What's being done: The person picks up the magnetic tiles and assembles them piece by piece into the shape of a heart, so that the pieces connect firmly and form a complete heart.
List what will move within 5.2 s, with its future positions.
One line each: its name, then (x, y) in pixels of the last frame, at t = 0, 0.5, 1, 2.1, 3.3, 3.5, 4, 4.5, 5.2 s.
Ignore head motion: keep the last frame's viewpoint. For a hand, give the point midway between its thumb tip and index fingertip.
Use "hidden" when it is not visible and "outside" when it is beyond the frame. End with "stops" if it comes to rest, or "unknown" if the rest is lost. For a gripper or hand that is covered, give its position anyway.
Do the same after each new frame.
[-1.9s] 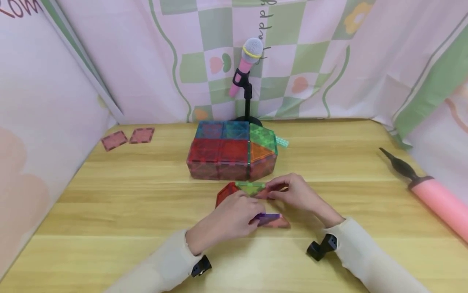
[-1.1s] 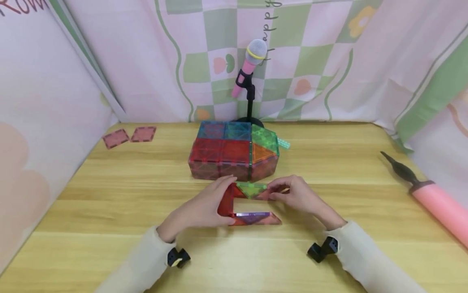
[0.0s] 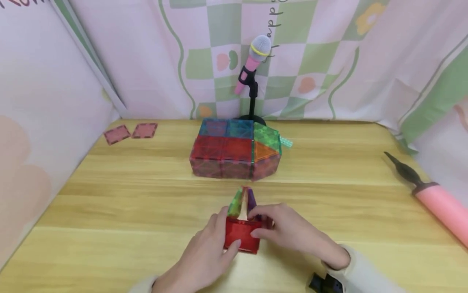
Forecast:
small red, green and purple magnetic tile assembly: (243, 223) (249, 220) (250, 218) (248, 219) (249, 216) (249, 216) (250, 216) (251, 220) (248, 222)
left hand: (243, 221) (252, 197) (256, 190) (256, 186) (258, 184) (258, 183) (256, 185) (252, 187) (246, 191)
right hand: (259, 228) (267, 221) (268, 221) (267, 220) (268, 220) (268, 219) (268, 219) (270, 219) (267, 221)

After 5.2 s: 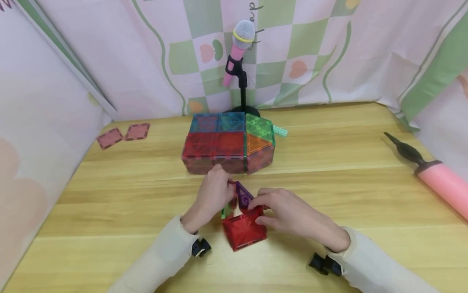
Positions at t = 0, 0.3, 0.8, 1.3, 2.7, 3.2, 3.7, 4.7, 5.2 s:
small red, green and purple magnetic tile assembly: (244, 218) (239, 218) (239, 219) (242, 218) (251, 195) stops
pink square magnetic tile: (137, 132) (137, 132) (137, 132) (137, 132) (137, 132) (137, 132) (137, 132) (141, 134) (147, 142)
left hand: (240, 186) (237, 191) (240, 192) (232, 197) (234, 216) (232, 220) (201, 192) (157, 145) (161, 147)
right hand: (262, 216) (257, 216) (258, 216) (260, 217) (265, 192) (266, 196) (267, 198) (266, 201) (266, 193)

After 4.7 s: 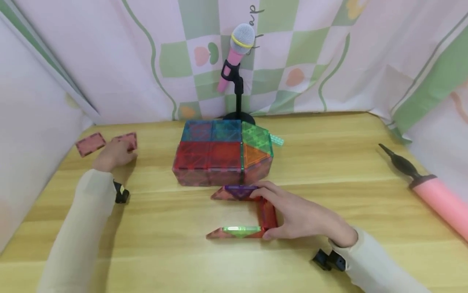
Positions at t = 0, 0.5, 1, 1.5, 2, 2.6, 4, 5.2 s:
pink square magnetic tile: (127, 141) (133, 149) (137, 164) (145, 185) (191, 209) (249, 211) (243, 210) (243, 210)
pink square magnetic tile: (91, 144) (91, 144) (91, 144) (91, 144) (91, 144) (91, 144) (91, 144) (129, 185)
left hand: (143, 151) (148, 154) (152, 165) (155, 185) (203, 207) (257, 209) (116, 149) (147, 182)

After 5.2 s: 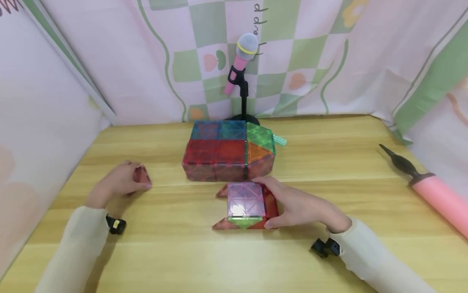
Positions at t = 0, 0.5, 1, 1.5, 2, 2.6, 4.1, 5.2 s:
small red, green and purple magnetic tile assembly: (249, 208) (249, 208) (248, 208) (245, 206) (238, 214) (235, 216) (213, 182) (232, 198)
large multicolored magnetic tile box: (229, 151) (229, 151) (229, 151) (229, 151) (229, 151) (229, 151) (229, 151) (209, 160)
pink square magnetic tile: (246, 199) (246, 199) (246, 200) (245, 204) (234, 224) (233, 228) (209, 198) (247, 209)
pink square magnetic tile: (142, 177) (173, 198) (220, 206) (216, 208) (204, 225) (201, 223) (183, 187) (214, 216)
left hand: (157, 177) (194, 194) (238, 201) (236, 205) (226, 219) (219, 190) (190, 144) (185, 159)
right hand: (268, 202) (267, 201) (269, 201) (267, 201) (266, 199) (262, 204) (238, 180) (253, 188)

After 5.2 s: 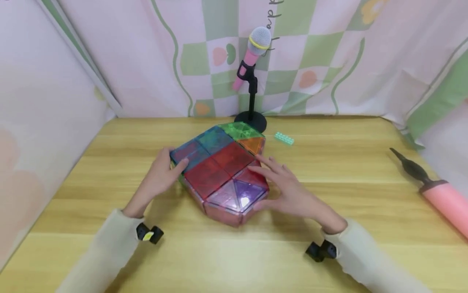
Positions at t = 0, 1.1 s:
small red, green and purple magnetic tile assembly: (238, 196) (283, 151)
large multicolored magnetic tile box: (216, 157) (241, 169)
left hand: (191, 155) (234, 197)
right hand: (261, 187) (305, 151)

